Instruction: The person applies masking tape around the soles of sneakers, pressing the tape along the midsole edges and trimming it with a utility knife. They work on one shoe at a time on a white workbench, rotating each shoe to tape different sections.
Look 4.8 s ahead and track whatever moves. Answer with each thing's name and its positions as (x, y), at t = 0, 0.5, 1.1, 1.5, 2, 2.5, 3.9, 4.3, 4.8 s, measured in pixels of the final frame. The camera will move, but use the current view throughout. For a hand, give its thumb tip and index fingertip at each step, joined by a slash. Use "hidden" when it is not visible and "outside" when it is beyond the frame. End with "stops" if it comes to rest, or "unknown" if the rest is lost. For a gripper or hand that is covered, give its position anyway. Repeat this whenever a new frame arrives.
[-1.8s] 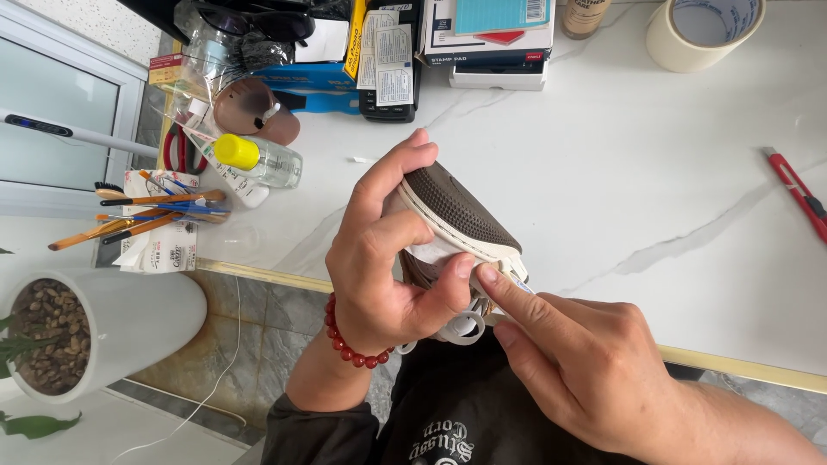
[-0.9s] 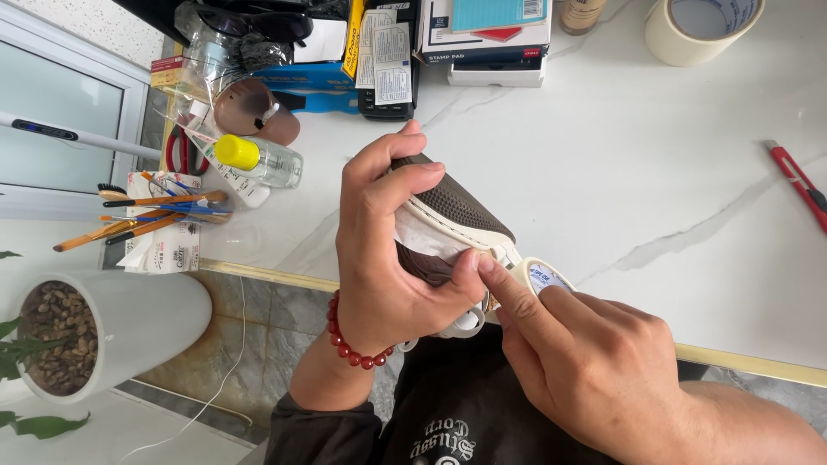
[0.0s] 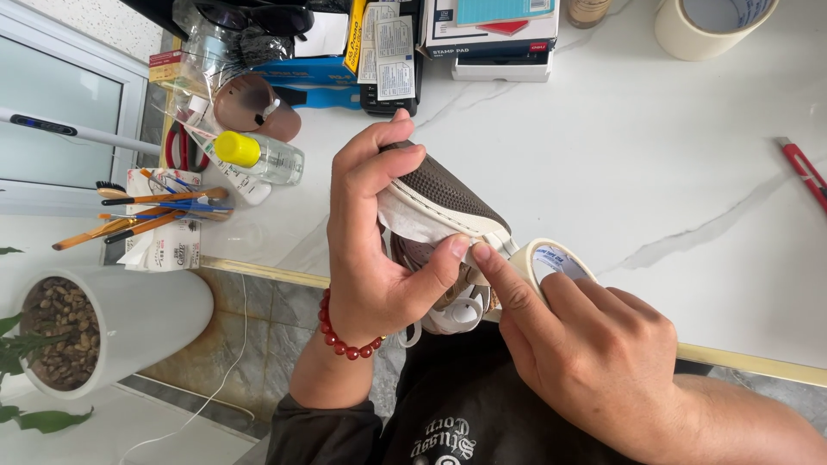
white and brown sneaker: (442, 230) (444, 228) (456, 231) (460, 222) (466, 212) (464, 211) (455, 245) (453, 252) (457, 260)
left hand: (457, 234)/(411, 163) (464, 234)/(408, 149) (422, 201)/(387, 144) (427, 214)/(389, 137) (493, 230)/(445, 134) (496, 234)/(437, 133) (449, 217)/(434, 159) (375, 210)/(398, 122) (381, 208)/(415, 141)
right hand: (512, 296)/(480, 242) (520, 293)/(483, 236) (517, 302)/(487, 242) (512, 304)/(480, 248) (509, 300)/(495, 236) (511, 296)/(502, 232) (524, 296)/(498, 235) (529, 290)/(510, 231) (541, 286)/(529, 224)

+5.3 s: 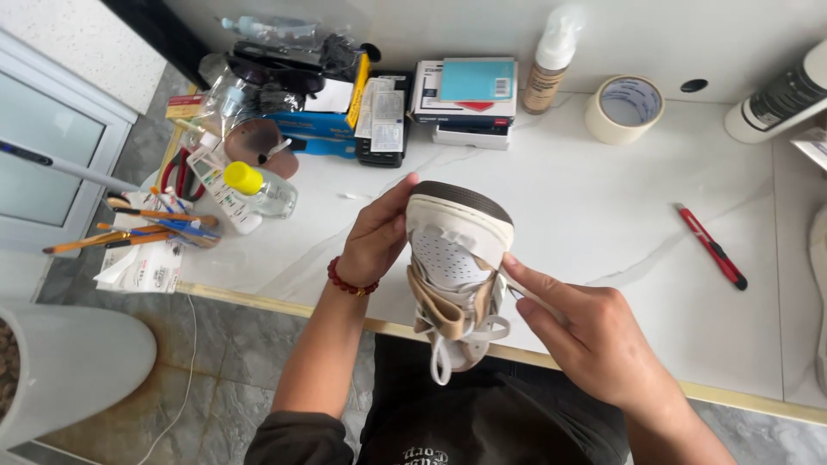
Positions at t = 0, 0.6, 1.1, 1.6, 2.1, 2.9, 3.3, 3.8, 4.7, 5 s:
white and brown sneaker: (456, 269) (448, 275) (438, 261) (446, 245) (452, 242) (447, 232) (451, 236) (449, 237) (446, 237) (457, 239)
narrow masking tape roll: (519, 292) (511, 313) (520, 309) (518, 314) (513, 336) (506, 343) (512, 357) (507, 368) (502, 365) (514, 360)
red utility knife: (712, 247) (712, 247) (712, 247) (712, 247) (573, 282) (541, 259) (530, 266) (538, 264) (584, 272) (600, 304)
left hand: (403, 225)/(416, 182) (480, 266)/(476, 214) (490, 281)/(492, 280) (495, 267)/(497, 270) (505, 272)/(512, 252) (518, 288)/(503, 256) (519, 303)/(493, 261) (515, 308)/(488, 258) (518, 323)/(483, 260) (527, 310)/(499, 258)
right hand: (524, 309)/(511, 255) (499, 326)/(493, 268) (504, 320)/(511, 282) (721, 228)/(760, 212) (598, 268)/(600, 267) (564, 263)/(537, 250) (555, 271)/(536, 257) (566, 271)/(548, 257) (588, 276)/(583, 261) (517, 319)/(565, 326)

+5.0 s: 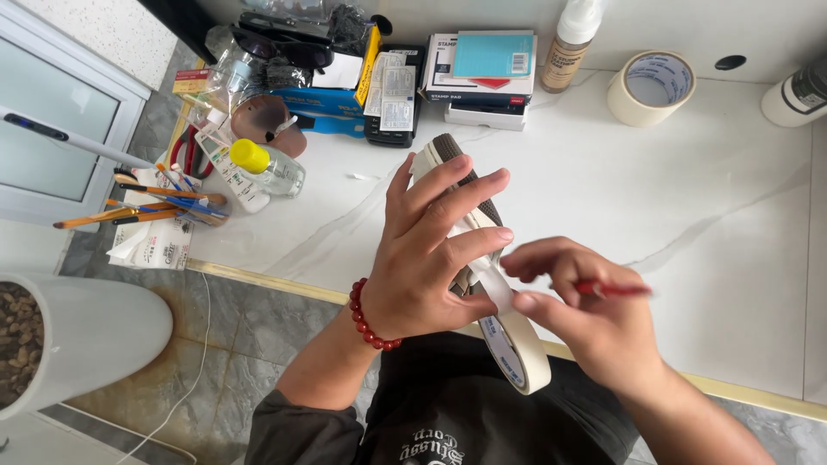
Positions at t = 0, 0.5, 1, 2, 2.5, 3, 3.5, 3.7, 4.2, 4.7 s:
white and brown sneaker: (457, 220) (454, 221) (458, 231) (443, 225) (450, 214) (453, 211) (452, 213) (453, 213) (449, 208) (452, 202)
narrow masking tape roll: (514, 346) (499, 346) (506, 345) (623, 302) (631, 299) stops
red utility knife: (605, 288) (563, 271) (577, 278) (698, 220) (706, 219) (705, 219) (706, 220) (704, 221) (691, 223) (682, 226)
left hand: (529, 295)/(501, 239) (498, 282)/(506, 234) (470, 232)/(489, 220) (437, 183)/(420, 115) (438, 181)/(435, 132) (455, 198)/(442, 131) (446, 181)/(443, 140) (448, 184)/(445, 135) (451, 184)/(449, 132) (456, 197)/(448, 143)
right hand: (518, 304)/(568, 311) (486, 282)/(535, 296) (494, 288)/(540, 303) (617, 240)/(660, 263) (627, 238)/(666, 264) (626, 238)/(666, 264) (628, 239)/(667, 263) (628, 239)/(667, 266) stops

